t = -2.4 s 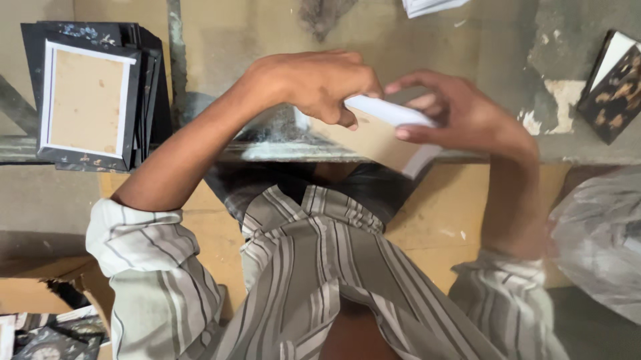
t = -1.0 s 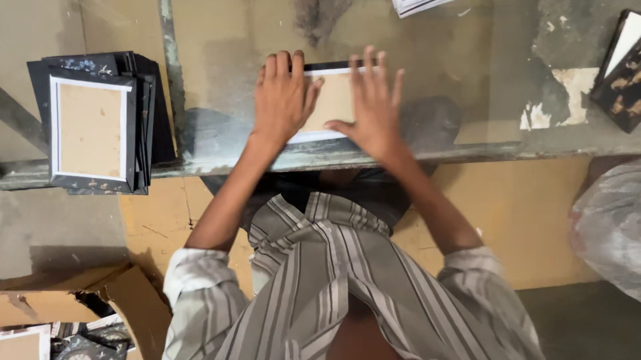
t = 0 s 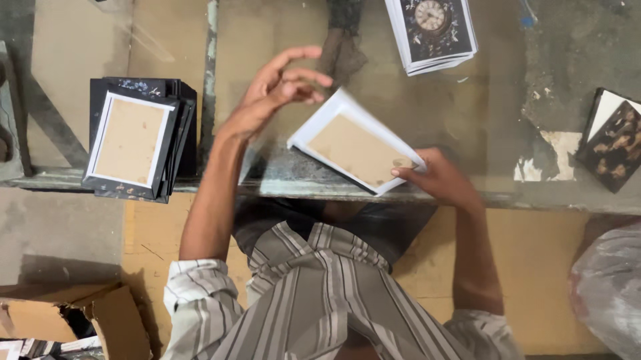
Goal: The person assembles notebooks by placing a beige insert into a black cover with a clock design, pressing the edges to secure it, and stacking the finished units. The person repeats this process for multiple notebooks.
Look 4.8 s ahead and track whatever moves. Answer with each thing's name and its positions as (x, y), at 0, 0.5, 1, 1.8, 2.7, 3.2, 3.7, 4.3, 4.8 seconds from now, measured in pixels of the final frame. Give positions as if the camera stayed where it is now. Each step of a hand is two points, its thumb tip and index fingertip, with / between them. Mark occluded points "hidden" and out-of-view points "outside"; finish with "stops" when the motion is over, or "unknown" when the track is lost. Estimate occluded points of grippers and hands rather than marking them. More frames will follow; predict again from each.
black clock-print cover with beige board: (355, 143) (362, 129) (357, 136) (359, 137) (361, 161) (357, 162) (354, 163) (338, 176) (341, 170)
left hand: (312, 112)/(324, 61) (329, 119)/(354, 100) (328, 136)/(341, 114) (365, 112)/(349, 101) (337, 109)/(354, 126) (333, 112)/(341, 136) (342, 124)/(349, 122) (332, 156)/(339, 140) (373, 115)/(368, 100)
right hand: (396, 172)/(396, 170) (392, 132)/(378, 103) (371, 145)/(376, 114) (344, 171)/(402, 117) (402, 125)/(387, 130) (387, 126)/(381, 126) (383, 129)/(380, 122) (351, 166)/(354, 133) (350, 162)/(350, 145)

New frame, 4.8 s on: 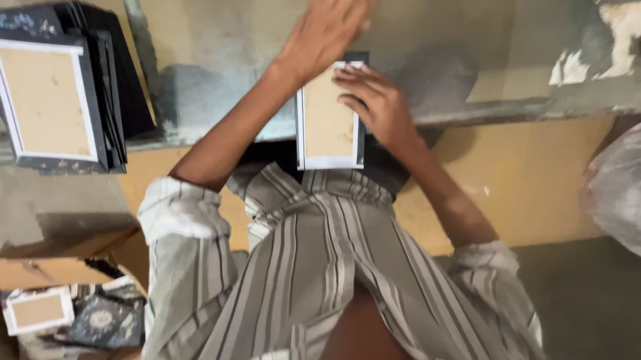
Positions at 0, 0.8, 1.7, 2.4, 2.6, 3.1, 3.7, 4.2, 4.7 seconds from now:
black clock-print cover with beige board: (332, 113) (326, 114) (351, 92) (357, 89) (360, 92) (355, 77) (348, 80) (346, 86) (335, 109)
left hand: (368, 30)/(359, 9) (378, 26)/(382, 16) (325, 68)/(302, 49) (332, 77)/(311, 46) (338, 78)/(321, 54) (289, 26)/(320, 47) (310, 21)/(324, 41) (324, 39)/(328, 34) (327, 102)/(324, 41)
right hand: (341, 101)/(339, 79) (331, 100)/(394, 48) (383, 93)/(464, 29) (383, 99)/(432, 63) (387, 79)/(399, 52) (404, 23)/(383, 34) (380, 32)/(375, 32) (379, 42)/(372, 34) (355, 73)/(362, 60)

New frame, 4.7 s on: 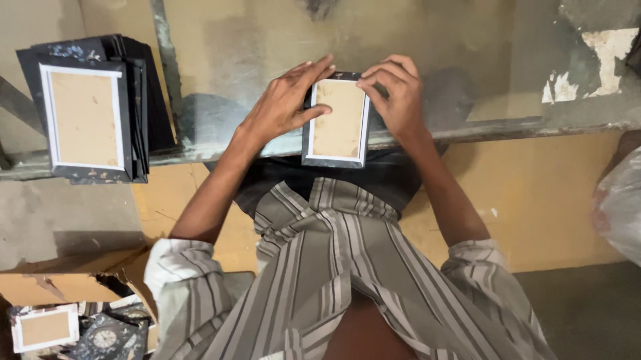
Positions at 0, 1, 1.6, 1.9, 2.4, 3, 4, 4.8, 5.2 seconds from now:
black clock-print cover with beige board: (338, 120) (339, 113) (333, 117) (332, 121) (329, 125) (65, 89) (84, 94) stops
right hand: (356, 88)/(362, 77) (343, 121)/(346, 87) (332, 124)/(388, 57) (332, 127)/(389, 60) (334, 158)/(362, 77) (349, 114)/(398, 68) outside outside outside

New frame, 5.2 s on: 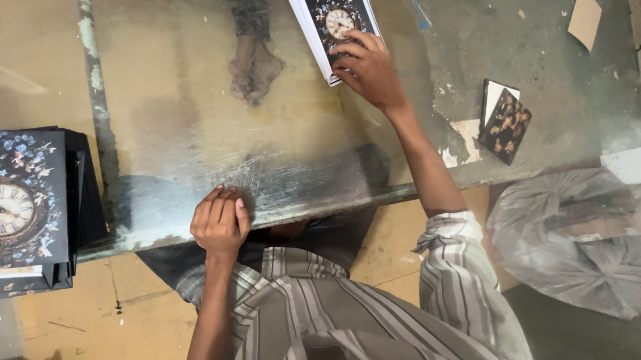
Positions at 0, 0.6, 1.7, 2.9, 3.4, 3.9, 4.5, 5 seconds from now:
black clock-print cover with beige board: (338, 20) (336, 17) (373, 1) (267, 161) (266, 159) (269, 156) (271, 143) (295, 139)
left hand: (237, 196)/(237, 196) (238, 197)/(237, 196) (237, 197)/(237, 198) (244, 148)/(260, 128) (251, 154)/(256, 140) (181, 160)/(179, 145) (245, 161)/(223, 175) (257, 159)/(249, 179)
right hand: (334, 74)/(338, 70) (337, 73)/(339, 60) outside (298, 138)/(296, 125) (280, 149)/(271, 135) (303, 154)/(335, 118) (276, 177)/(324, 136) (302, 182)/(301, 165)

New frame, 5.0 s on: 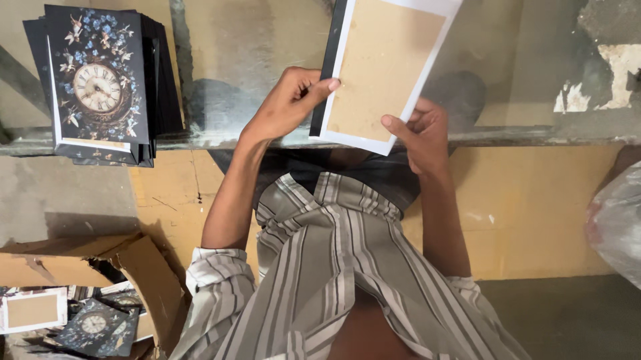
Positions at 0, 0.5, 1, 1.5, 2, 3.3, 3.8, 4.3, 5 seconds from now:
black clock-print cover with beige board: (383, 65) (388, 71) (342, 130) (356, 96) (350, 97) (378, 114) (366, 110) (361, 110) (366, 116)
left hand: (336, 85)/(324, 107) (325, 140)/(347, 93) (325, 123)/(356, 61) (335, 74)/(344, 58) (327, 84)/(337, 71) (355, 60)/(369, 74) (339, 57)/(350, 78) (337, 52)/(344, 80) (353, 67)/(355, 64)
right hand: (384, 120)/(387, 98) (394, 119)/(397, 101) (376, 131)/(378, 114) (377, 75)/(373, 59) (347, 102)/(352, 62) (415, 88)/(406, 82) (411, 70)/(396, 73) (400, 73)/(393, 74) (402, 71)/(393, 70)

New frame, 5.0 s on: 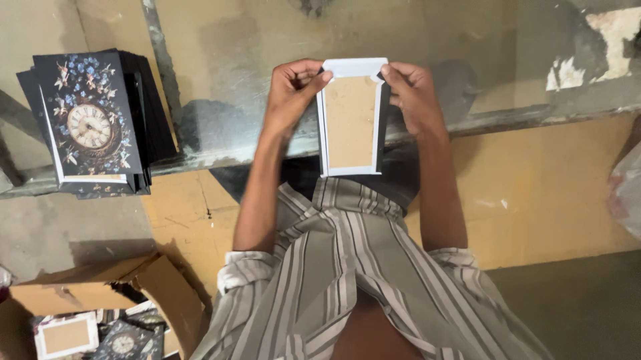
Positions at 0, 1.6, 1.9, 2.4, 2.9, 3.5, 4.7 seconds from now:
black clock-print cover with beige board: (353, 118) (338, 102) (338, 125) (330, 112) (331, 119) (365, 90) (343, 116)
left hand: (331, 71)/(333, 69) (360, 14)/outside (371, 51)/(371, 21) (405, 27)/outside (360, 59)/(331, 63) (320, 129)/(320, 108) (319, 76)/(325, 85)
right hand: (384, 68)/(375, 68) (339, 98)/(342, 64) (337, 110)/(368, 66) (327, 99)/(405, 20) (335, 158)/(374, 64) (390, 81)/(398, 57) (370, 74)/(364, 73)

